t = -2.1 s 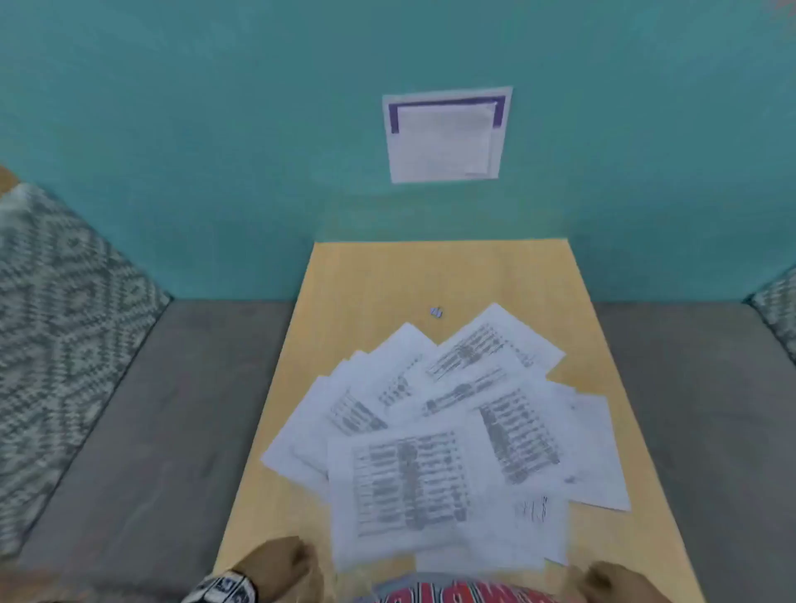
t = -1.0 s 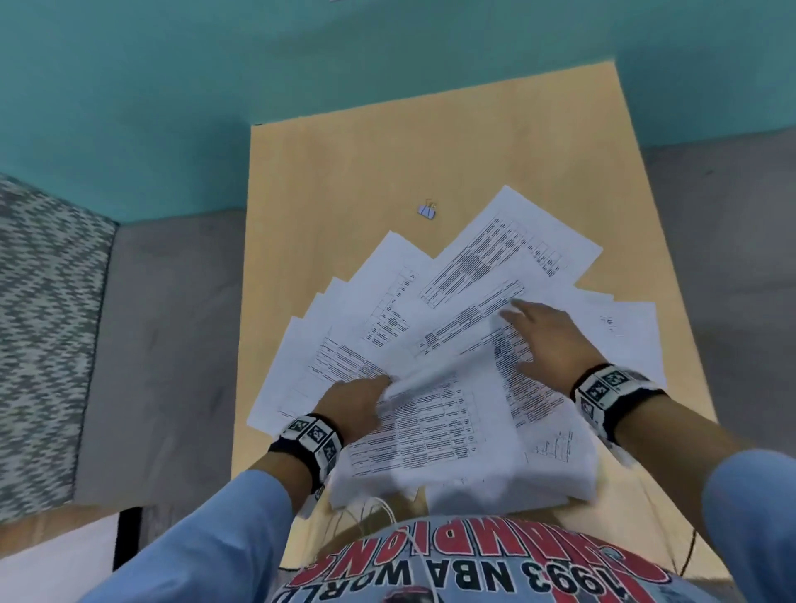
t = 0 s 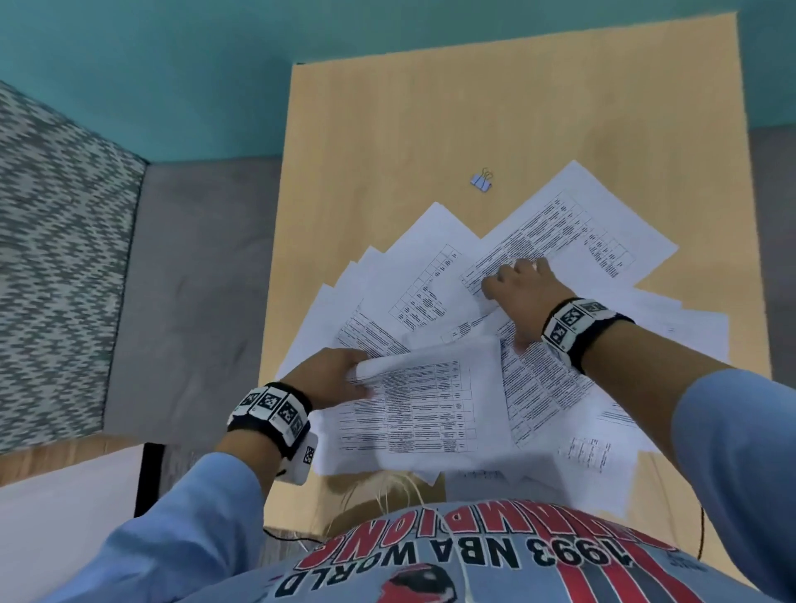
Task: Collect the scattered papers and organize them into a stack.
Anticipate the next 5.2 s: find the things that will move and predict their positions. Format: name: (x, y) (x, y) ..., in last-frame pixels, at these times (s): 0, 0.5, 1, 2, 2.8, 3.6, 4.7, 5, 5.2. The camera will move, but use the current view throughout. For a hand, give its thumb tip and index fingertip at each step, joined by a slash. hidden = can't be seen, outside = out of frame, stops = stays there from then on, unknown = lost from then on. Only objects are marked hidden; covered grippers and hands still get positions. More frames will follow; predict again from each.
stack of printed white papers: (448, 379) (445, 375) (445, 358) (489, 314) (552, 332) (583, 388) (664, 356) (653, 345) (652, 349)
left hand: (374, 391)/(369, 378) (369, 388)/(365, 375) (380, 385)/(374, 369) (457, 339)/(436, 323) (444, 351)/(435, 340) (409, 449)/(412, 411) (458, 404)/(455, 375) (436, 387)/(441, 376) (424, 377)/(427, 372)
right hand: (521, 362)/(494, 296) (524, 285)/(506, 267) (510, 278)/(505, 273) (535, 305)/(541, 307) (568, 359)/(579, 327) (610, 404)/(607, 369) (643, 373)/(623, 351) (645, 370)/(632, 375) (648, 390)/(638, 361)

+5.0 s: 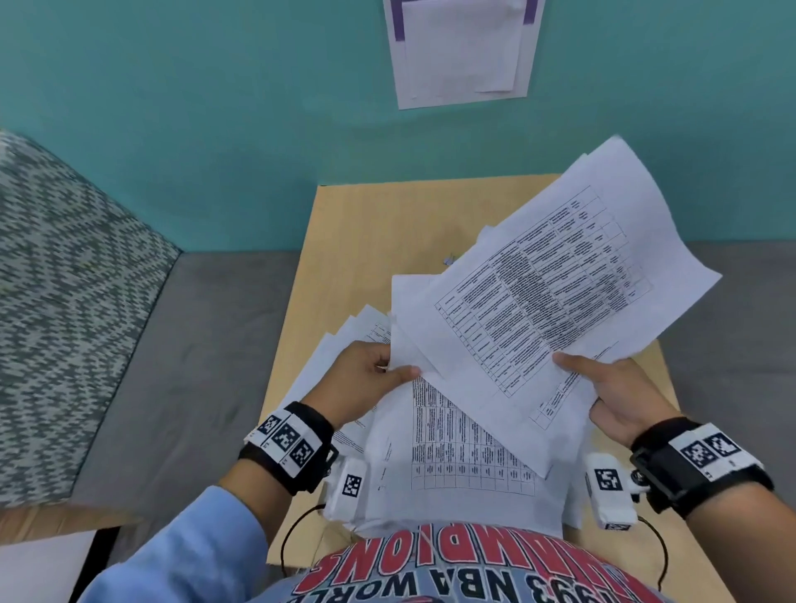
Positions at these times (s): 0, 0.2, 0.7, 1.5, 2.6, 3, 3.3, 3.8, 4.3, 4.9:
stack of printed white papers: (535, 308) (535, 310) (493, 341) (535, 344) (522, 320) (517, 315) (505, 305) (485, 289) (500, 274) (492, 310)
left hand: (415, 367)/(418, 363) (407, 355)/(409, 360) (407, 325)/(423, 334) (391, 290)/(425, 324) (430, 265)/(466, 285) (440, 324)/(429, 306) (442, 333)/(437, 310) (414, 312)/(400, 280) (408, 311)/(402, 288) (426, 326)/(412, 301)
right hand: (554, 354)/(551, 366) (553, 361)/(559, 364) (529, 382)/(522, 347) (562, 373)/(535, 338) (559, 350)/(554, 321) (553, 353)/(547, 324) (544, 342)/(533, 313) (526, 330)/(532, 297) (552, 318)/(564, 299) (534, 323)/(539, 322)

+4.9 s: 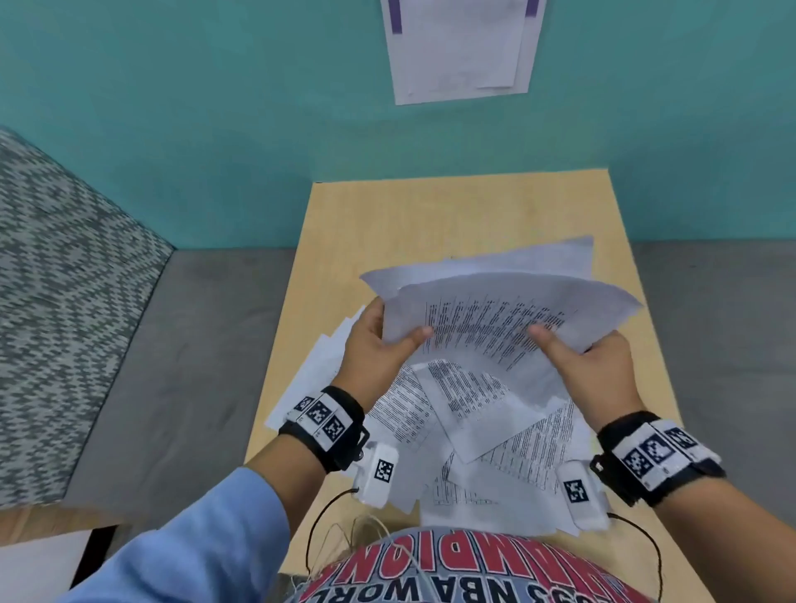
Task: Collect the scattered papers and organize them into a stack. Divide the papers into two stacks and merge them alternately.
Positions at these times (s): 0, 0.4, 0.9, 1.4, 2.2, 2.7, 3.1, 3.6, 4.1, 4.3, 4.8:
stack of printed white papers: (491, 317) (488, 320) (484, 340) (486, 344) (474, 341) (471, 354) (470, 357) (481, 358) (474, 325) (444, 318) (371, 346)
left hand: (423, 333)/(409, 306) (429, 340)/(414, 315) (440, 344)/(432, 325) (443, 352)/(433, 332) (436, 315)/(449, 312) (382, 348)/(379, 338) (402, 355)/(402, 321) (446, 376)/(442, 296) (427, 327)/(413, 332) (393, 313)/(396, 305) (346, 352)/(330, 367)
right hand: (534, 331)/(539, 329) (526, 343)/(534, 331) (511, 350)/(528, 360) (517, 355)/(523, 370) (541, 336)/(555, 272) (551, 365)/(552, 352) (539, 362)/(538, 357) (534, 361)/(526, 358) (538, 280)/(540, 253) (530, 280)/(563, 252) (473, 339)/(482, 338)

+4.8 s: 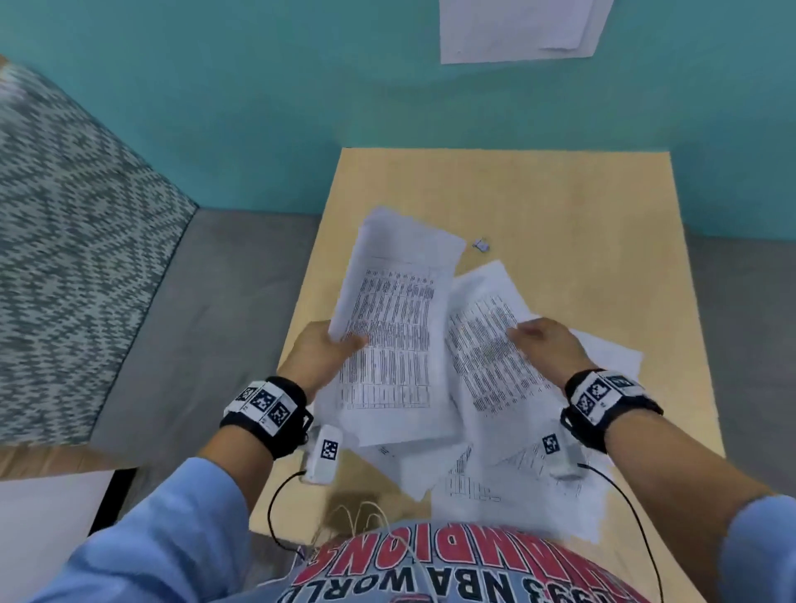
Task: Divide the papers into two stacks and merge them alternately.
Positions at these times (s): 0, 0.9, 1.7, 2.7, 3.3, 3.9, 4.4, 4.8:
stack of printed white papers: (396, 329) (389, 330) (356, 369) (301, 419) (337, 395) (435, 374) (436, 347) (421, 358)
left hand: (369, 334)/(352, 348) (366, 335)/(361, 337) (329, 374)/(327, 372) (275, 428)/(258, 451) (318, 399)/(310, 405) (380, 397)/(375, 379) (380, 383)/(372, 355) (386, 371)/(373, 340)
right hand: (505, 331)/(514, 330) (600, 423)/(620, 455) (613, 446)/(635, 466) (467, 401)/(470, 387) (501, 401)/(509, 382) (467, 380)/(474, 350) (470, 374)/(479, 342) (460, 364)/(464, 348)

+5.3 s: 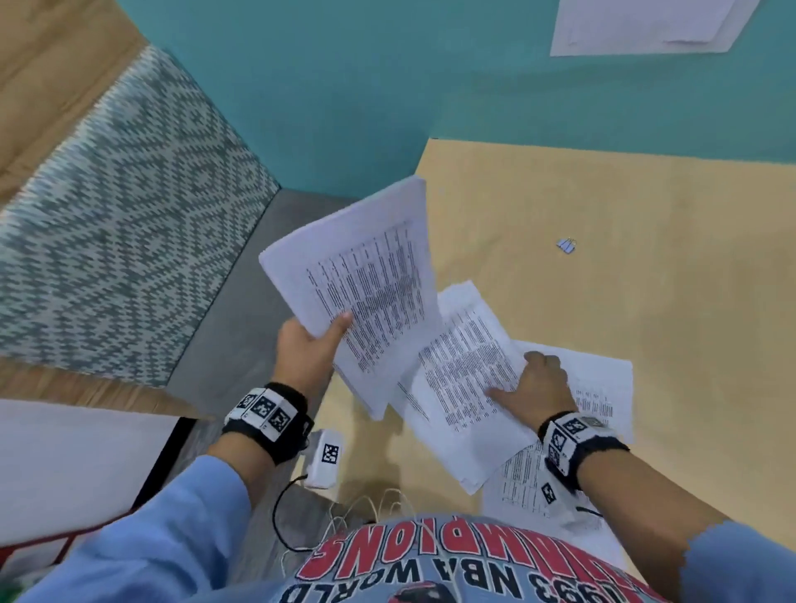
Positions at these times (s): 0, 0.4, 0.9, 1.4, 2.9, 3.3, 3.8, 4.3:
stack of printed white papers: (367, 296) (318, 306) (349, 305) (378, 320) (445, 371) (497, 388) (500, 397) (563, 383)
left hand: (349, 315)/(346, 309) (299, 325)/(293, 318) (327, 323)/(323, 320) (357, 332)/(354, 325) (414, 352)/(412, 341) (486, 354)/(480, 354) (486, 372)/(485, 362) (470, 370)/(475, 358)
right hand: (486, 392)/(529, 362) (485, 423)/(532, 374) (499, 419)/(507, 405) (586, 478)/(640, 482) (704, 471)/(708, 438) (697, 491)/(694, 460) (691, 495)/(686, 461) (637, 408)/(624, 400)

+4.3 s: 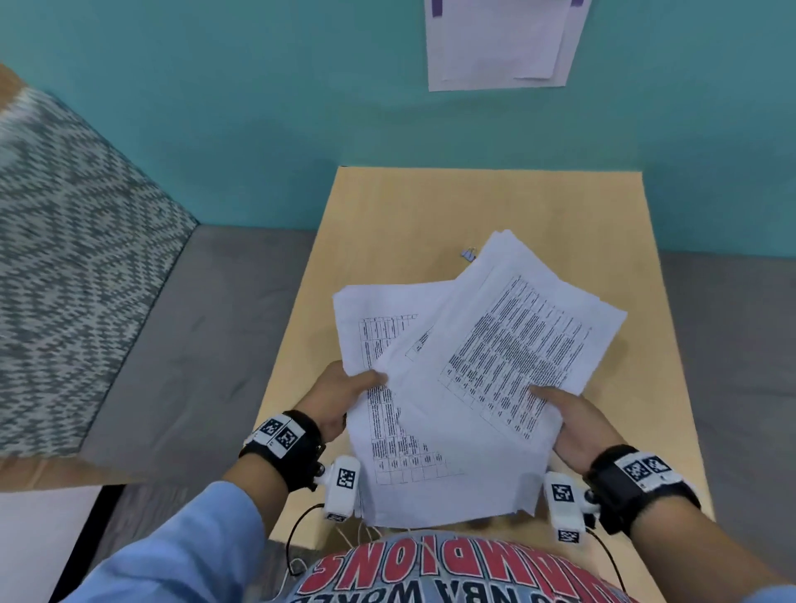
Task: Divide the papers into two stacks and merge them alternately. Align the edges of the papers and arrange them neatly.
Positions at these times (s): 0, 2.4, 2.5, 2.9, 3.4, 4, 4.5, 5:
stack of printed white papers: (466, 379) (420, 340) (417, 342) (435, 332) (476, 337) (483, 334) (488, 347) (495, 341)
right hand: (529, 391)/(519, 386) (526, 394)/(601, 324) (532, 396)/(585, 331) (589, 308)/(583, 308) (563, 334)/(556, 327) (548, 339)/(536, 317) (526, 353)/(526, 353) (522, 361)/(533, 346)

